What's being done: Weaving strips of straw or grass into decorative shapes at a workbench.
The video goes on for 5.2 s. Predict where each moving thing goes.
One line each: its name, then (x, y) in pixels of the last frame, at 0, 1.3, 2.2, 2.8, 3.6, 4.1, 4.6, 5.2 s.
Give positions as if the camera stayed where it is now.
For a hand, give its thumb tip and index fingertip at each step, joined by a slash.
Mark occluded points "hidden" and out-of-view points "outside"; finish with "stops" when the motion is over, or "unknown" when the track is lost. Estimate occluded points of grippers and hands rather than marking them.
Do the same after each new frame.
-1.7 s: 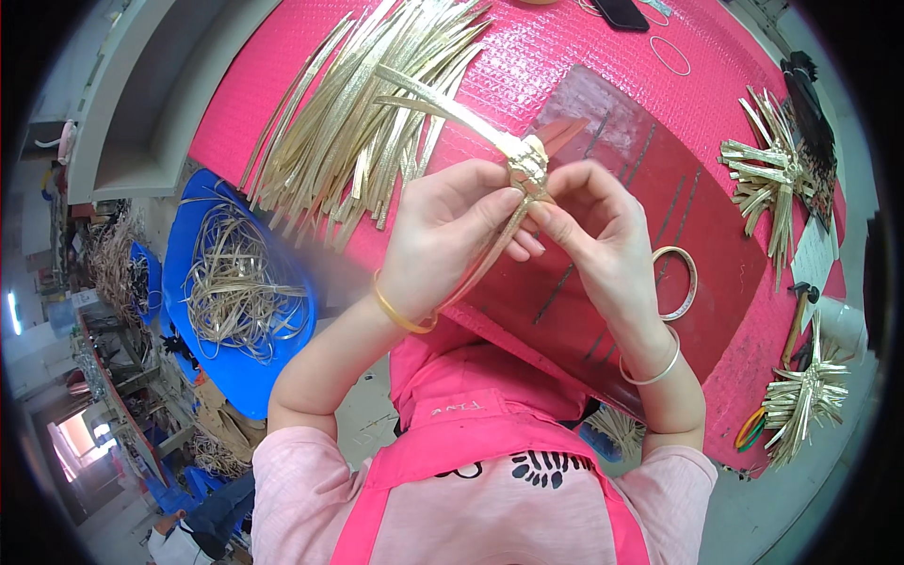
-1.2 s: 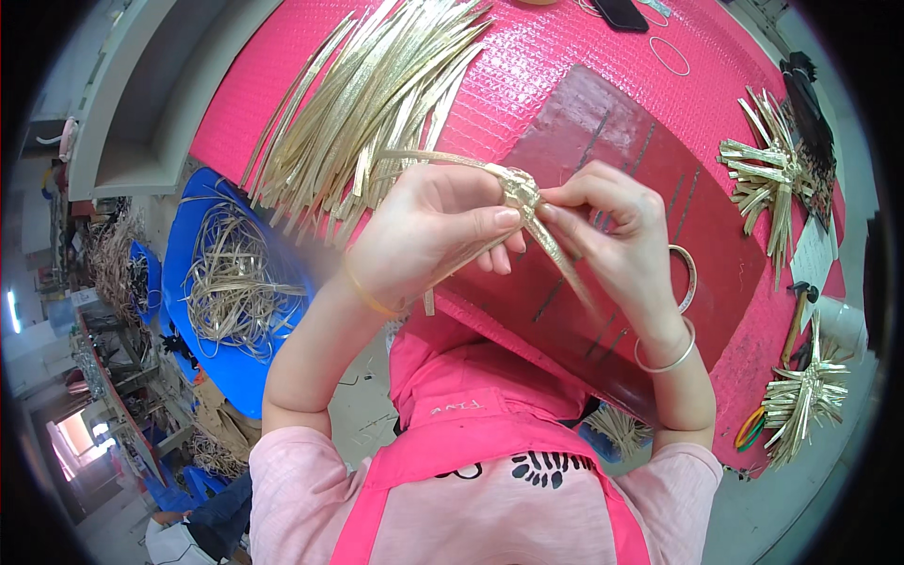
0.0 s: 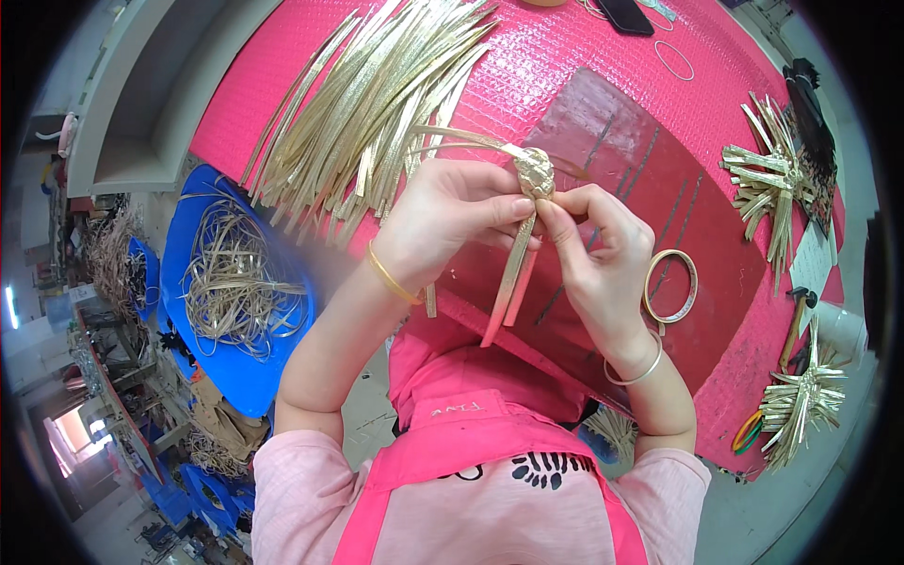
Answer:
woven gold strip ornament: (534, 172) (519, 194) (551, 190) (553, 211) (596, 263) (617, 290) (576, 200) (584, 211)
thin roll of masking tape: (670, 285) (670, 285) (670, 285) (670, 275) (724, 280) (722, 287) (727, 334) (661, 280)
left hand: (526, 206)/(535, 198) (518, 226)/(519, 217) (539, 222)/(547, 237) (537, 242)/(543, 253) (580, 298)/(592, 299) (603, 317)/(615, 313) (570, 228)/(578, 230) (569, 237)/(584, 232)
right hand: (547, 210)/(556, 207) (540, 224)/(548, 224) (562, 199)/(543, 215) (641, 271)/(663, 289) (698, 271)/(716, 269) (681, 269)/(698, 261) (666, 295)/(662, 286) (585, 237)/(590, 241)

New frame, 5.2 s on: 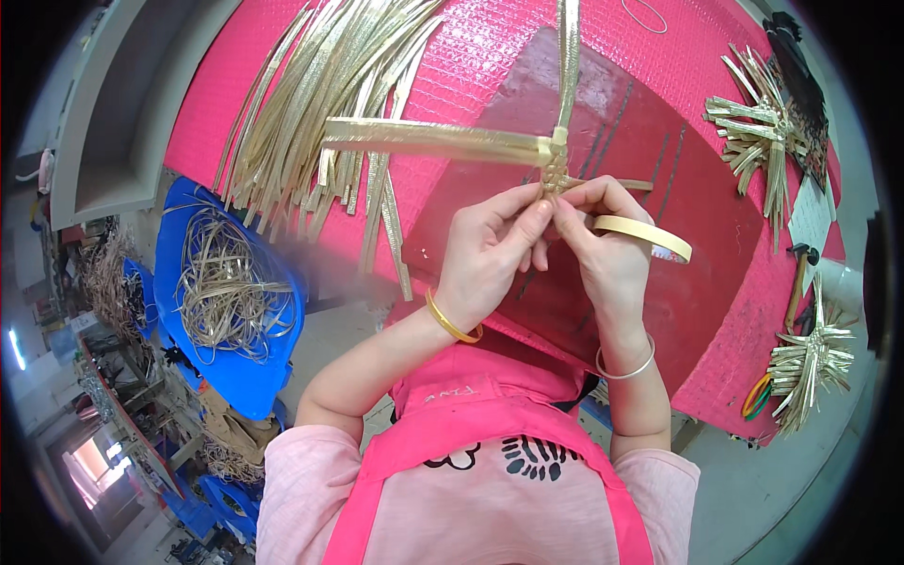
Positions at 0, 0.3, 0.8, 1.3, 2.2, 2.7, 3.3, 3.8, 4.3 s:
woven gold strip ornament: (554, 172) (568, 171) (587, 198) (561, 228) (534, 143) (539, 155) (546, 159) (550, 181) (592, 203)
thin roll of masking tape: (643, 239) (645, 259) (638, 275) (625, 295) (653, 303) (608, 141) (669, 236) (619, 242) (618, 254)
left hand: (539, 202)/(556, 195) (538, 188)/(562, 172) (532, 214)/(549, 202) (524, 232)/(525, 214) (586, 272)/(589, 259) (531, 203)/(500, 203) (521, 195)/(528, 191) (522, 218)/(534, 206) (536, 214)/(558, 200)
right hand: (557, 200)/(564, 204) (581, 233)/(574, 210) (575, 243)/(572, 231) (543, 230)/(553, 219) (630, 274)/(618, 195) (545, 154)/(545, 132) (593, 176)/(590, 193) (535, 207)/(542, 233) (567, 231)/(567, 216)

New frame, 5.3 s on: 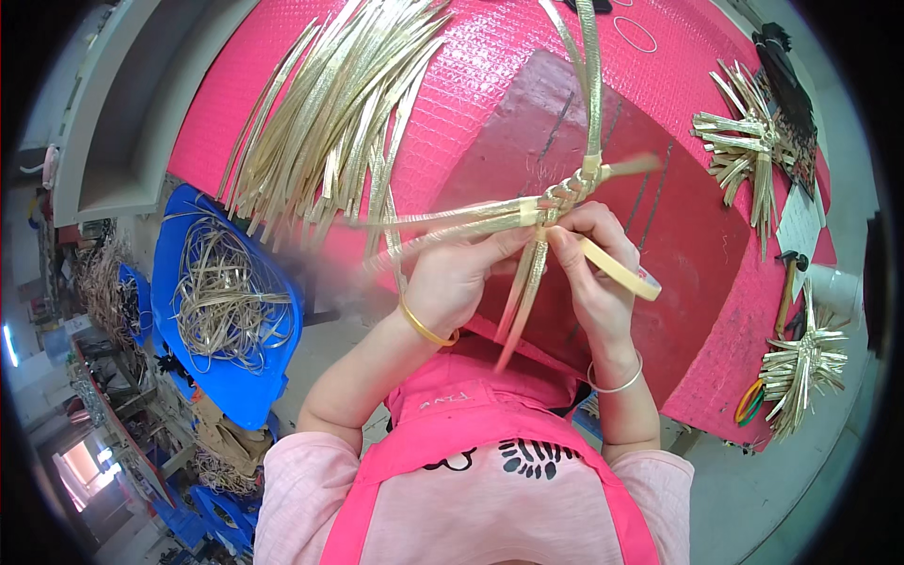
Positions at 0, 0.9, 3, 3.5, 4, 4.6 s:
woven gold strip ornament: (566, 194) (560, 176) hidden hidden hidden hidden
thin roll of masking tape: (620, 270) (664, 253) (650, 263) stops
bunch of gold weaving strips: hidden hidden hidden hidden (543, 203) (587, 206)
left hand: (526, 223)/(537, 212) (543, 222)/(546, 208) (84, 190)/(90, 156) (315, 89)/(309, 88) (402, 24)/(394, 29) (506, 118)/(515, 97)
right hand: (549, 234)/(561, 236) (634, 284)/(632, 271) unknown

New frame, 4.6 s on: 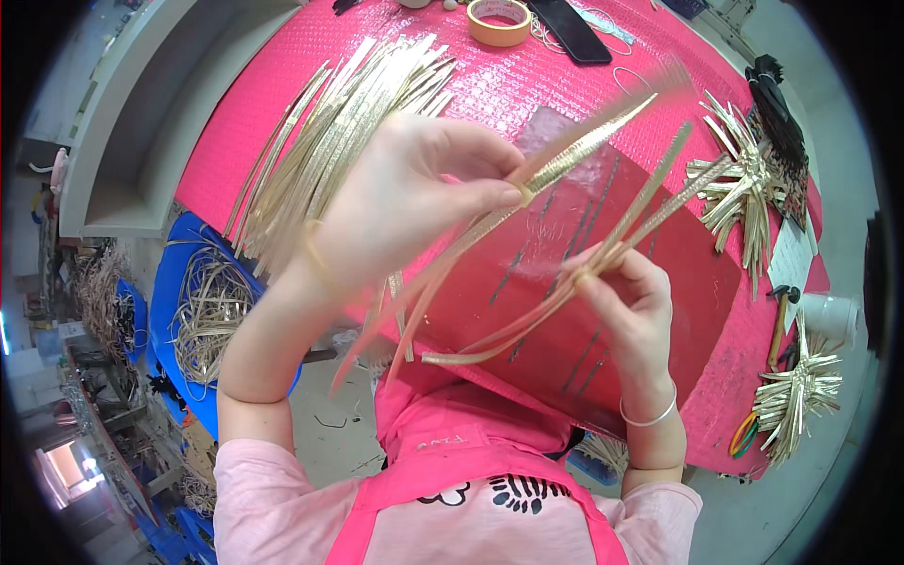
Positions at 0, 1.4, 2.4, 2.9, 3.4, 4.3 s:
bunch of gold weaving strips: (583, 273) (503, 236) (501, 229) (494, 232) (523, 226) (498, 232)
left hand: (513, 193)/(522, 170) (482, 243)/(490, 224) (486, 240)/(481, 228) (479, 233)/(482, 245) (486, 240)/(492, 210) (477, 248)/(484, 250)
right hand: (578, 278)/(565, 257) (522, 239)/(521, 229) (508, 243)/(512, 225) (508, 251)/(508, 237) (543, 223)/(515, 232) (527, 242)/(528, 229)

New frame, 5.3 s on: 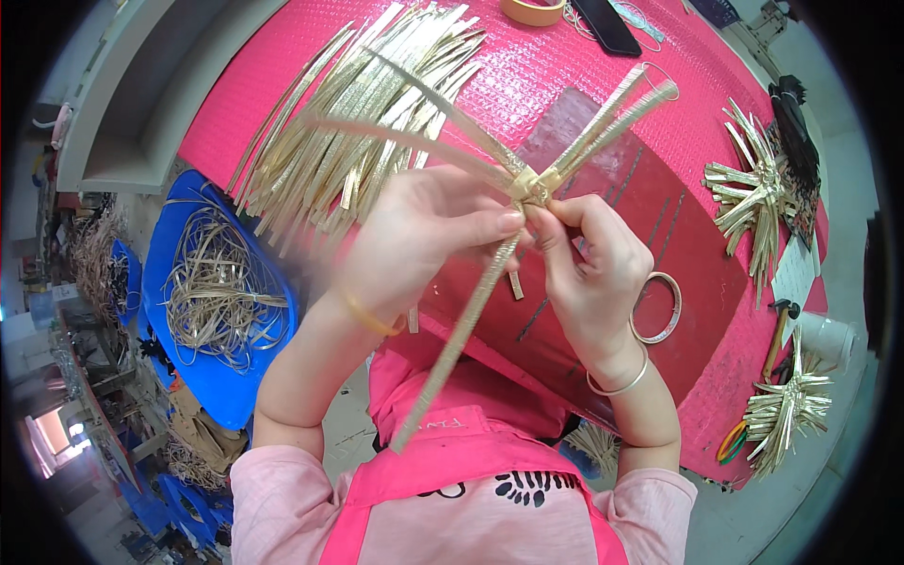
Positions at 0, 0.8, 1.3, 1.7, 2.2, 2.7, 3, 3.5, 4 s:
bunch of gold weaving strips: (530, 191) (535, 175) (525, 206) (529, 200) (535, 193) (543, 205) (528, 208) (515, 220) (518, 208)
left hand: (516, 219)/(525, 207) (525, 197)/(534, 197) (506, 227)/(509, 224) (520, 214)/(527, 207) (526, 217)/(536, 200) (527, 215)/(529, 209) (514, 226)/(531, 219) (506, 239)/(518, 236) (508, 230)/(519, 220)
right hand: (538, 215)/(556, 221) (540, 206)/(538, 205) (549, 233)/(548, 217) (538, 248)/(537, 229) (552, 223)/(560, 223) (548, 228)/(533, 233) (539, 228)/(557, 213) (546, 239)/(547, 226) (533, 233)/(538, 229)

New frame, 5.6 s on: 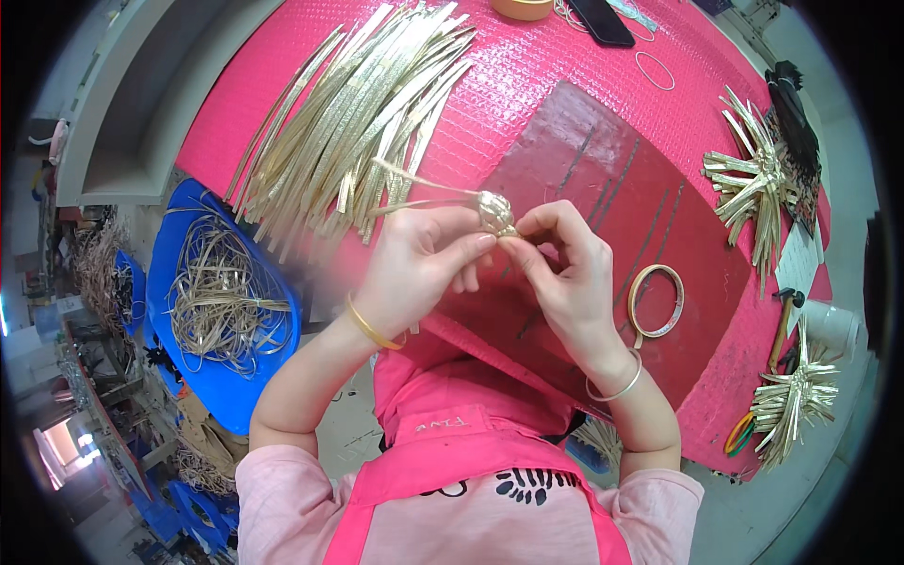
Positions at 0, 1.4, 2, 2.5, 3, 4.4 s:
thin roll of masking tape: (655, 301) (655, 301) (657, 294) (667, 298) (721, 322) (644, 319)
bunch of gold weaving strips: (494, 213) (560, 200) (550, 228) (617, 298) (564, 228) (609, 260)
left hand: (486, 240)/(497, 239) (546, 243)/(551, 243) (538, 261)/(543, 266) (595, 330)/(602, 329) (550, 269)/(562, 265) (560, 282)/(569, 245)
right hand: (513, 235)/(522, 232) (564, 237)/(555, 233) (630, 308)/(650, 309) (644, 304)/(663, 289) (661, 280)/(660, 282) (577, 282)/(585, 275)

